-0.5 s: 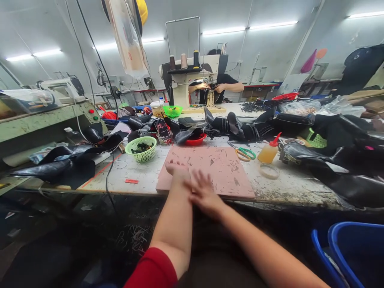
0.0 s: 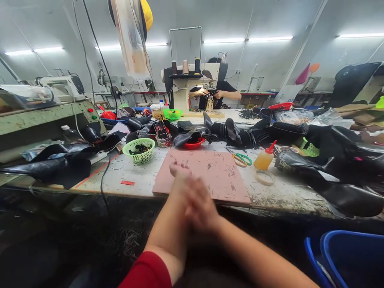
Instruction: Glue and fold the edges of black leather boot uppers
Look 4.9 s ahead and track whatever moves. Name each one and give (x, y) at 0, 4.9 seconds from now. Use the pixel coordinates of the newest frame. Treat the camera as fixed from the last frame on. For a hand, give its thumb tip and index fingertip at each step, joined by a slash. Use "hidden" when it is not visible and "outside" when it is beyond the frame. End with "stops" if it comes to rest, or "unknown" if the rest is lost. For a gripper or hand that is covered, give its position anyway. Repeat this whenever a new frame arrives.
right hand: (189, 201)/(182, 182) (232, 152)/(226, 154)

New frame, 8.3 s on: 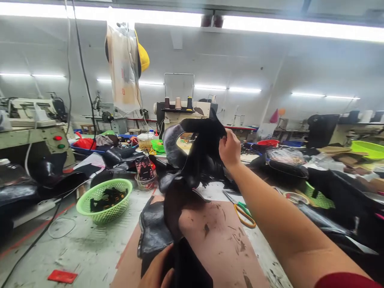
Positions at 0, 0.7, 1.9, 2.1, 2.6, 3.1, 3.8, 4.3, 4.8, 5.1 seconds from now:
yellow glue bottle with red nozzle: (282, 218) (282, 218) (282, 218) (282, 218) (282, 218) (282, 207) (319, 221) (280, 217) (253, 194) (241, 199)
black leather boot upper: (171, 236) (172, 237) (191, 242) (193, 242) (195, 240) (177, 233) (177, 242) (178, 241) stops
black leather boot upper: (198, 146) (230, 180) (235, 184) stops
left hand: (167, 268)/(171, 245) (172, 277)/(174, 250) (221, 253)/(221, 236) (231, 272)/(227, 245) (228, 250)/(230, 230) (221, 250)/(218, 223) (220, 259)/(215, 223) (216, 245)/(216, 211) (216, 245)/(216, 214) unknown
right hand: (222, 141)/(216, 133) (245, 153)/(245, 151) (223, 214)/(223, 200) (226, 214)/(227, 198) outside/(210, 273) (261, 221)/(255, 221) (310, 220)/(315, 213) (281, 219)/(278, 215) (252, 199)/(259, 197) (241, 208)/(248, 197)

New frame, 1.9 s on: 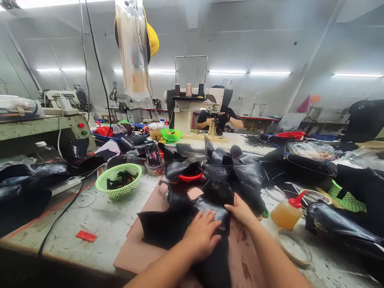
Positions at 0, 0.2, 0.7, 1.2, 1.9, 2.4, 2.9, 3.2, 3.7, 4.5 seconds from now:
yellow glue bottle with red nozzle: (287, 213) (287, 213) (287, 213) (285, 204) (342, 228) (290, 218) (274, 195) (262, 199) (282, 204) (260, 199)
black leather boot upper: (192, 224) (193, 224) (195, 223) (178, 214) (179, 222) (180, 221) (183, 220) (183, 222) (184, 224) (182, 216)
left hand: (219, 237)/(221, 222) (226, 254)/(226, 231) (226, 235)/(231, 217) (219, 234)/(219, 210) (218, 242)/(216, 210) (215, 229)/(219, 199) (216, 229)/(219, 202) unknown
right hand: (225, 203)/(227, 189) (228, 202)/(231, 188) (210, 277)/(208, 252) (266, 213)/(259, 213) (321, 218)/(330, 211) (286, 213)/(284, 209) (257, 190)/(265, 189) (243, 198)/(253, 188) (264, 195)/(269, 195) (248, 193)/(255, 192)

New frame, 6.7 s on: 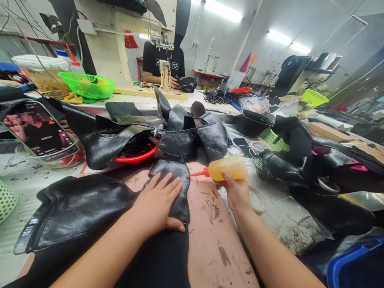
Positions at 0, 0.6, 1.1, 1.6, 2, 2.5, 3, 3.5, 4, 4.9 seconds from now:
yellow glue bottle with red nozzle: (226, 170) (225, 170) (226, 170) (226, 172) (224, 174) (224, 175) (224, 177) (226, 183) (230, 193) (237, 210)
black leather boot upper: (120, 228) (120, 229) (121, 229) (121, 229) (122, 229) (122, 229) (123, 230) (124, 231) (124, 233) (124, 235)
right hand: (223, 170)/(224, 167) (222, 170)/(223, 168) (222, 170)/(223, 167) (222, 171)/(223, 169) (221, 174)/(222, 171) (220, 174)/(222, 171) (217, 179)/(221, 174) (220, 186)/(223, 179) (225, 196)/(227, 189) (234, 214)/(232, 204)

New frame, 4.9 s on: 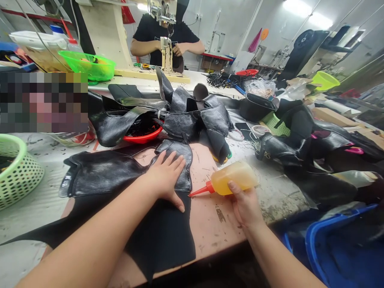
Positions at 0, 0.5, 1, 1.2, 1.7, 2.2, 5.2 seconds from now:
yellow glue bottle with red nozzle: (232, 179) (235, 194) (242, 212) (245, 217) (246, 219) (242, 204) hidden
black leather boot upper: (135, 198) (136, 196) (137, 193) (138, 192) (138, 192) (138, 193) (138, 256)
right hand: (229, 181)/(228, 175) (231, 198)/(229, 192) (239, 216)/(238, 205) (243, 224)/(240, 209) (242, 229)/(241, 214) (237, 214)/(237, 199) unknown

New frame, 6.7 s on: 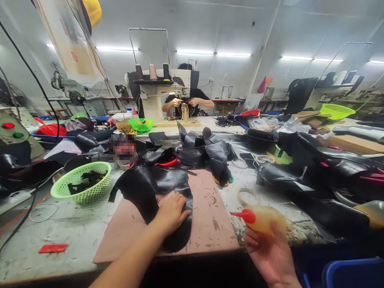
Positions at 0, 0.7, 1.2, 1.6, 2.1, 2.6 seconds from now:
yellow glue bottle with red nozzle: (264, 220) (257, 217) (249, 211) (217, 177) (207, 169) (204, 169)
black leather boot upper: (157, 196) (125, 217) (144, 212) (146, 214) stops
left hand: (189, 211)/(187, 200) (139, 235)/(139, 243) (175, 198)/(177, 192) (174, 199)/(176, 189) stops
right hand: (269, 219)/(259, 212) (263, 214)/(253, 209) (255, 211)/(247, 206) (215, 175)/(218, 176) (201, 168)/(207, 167) (199, 167)/(205, 167)

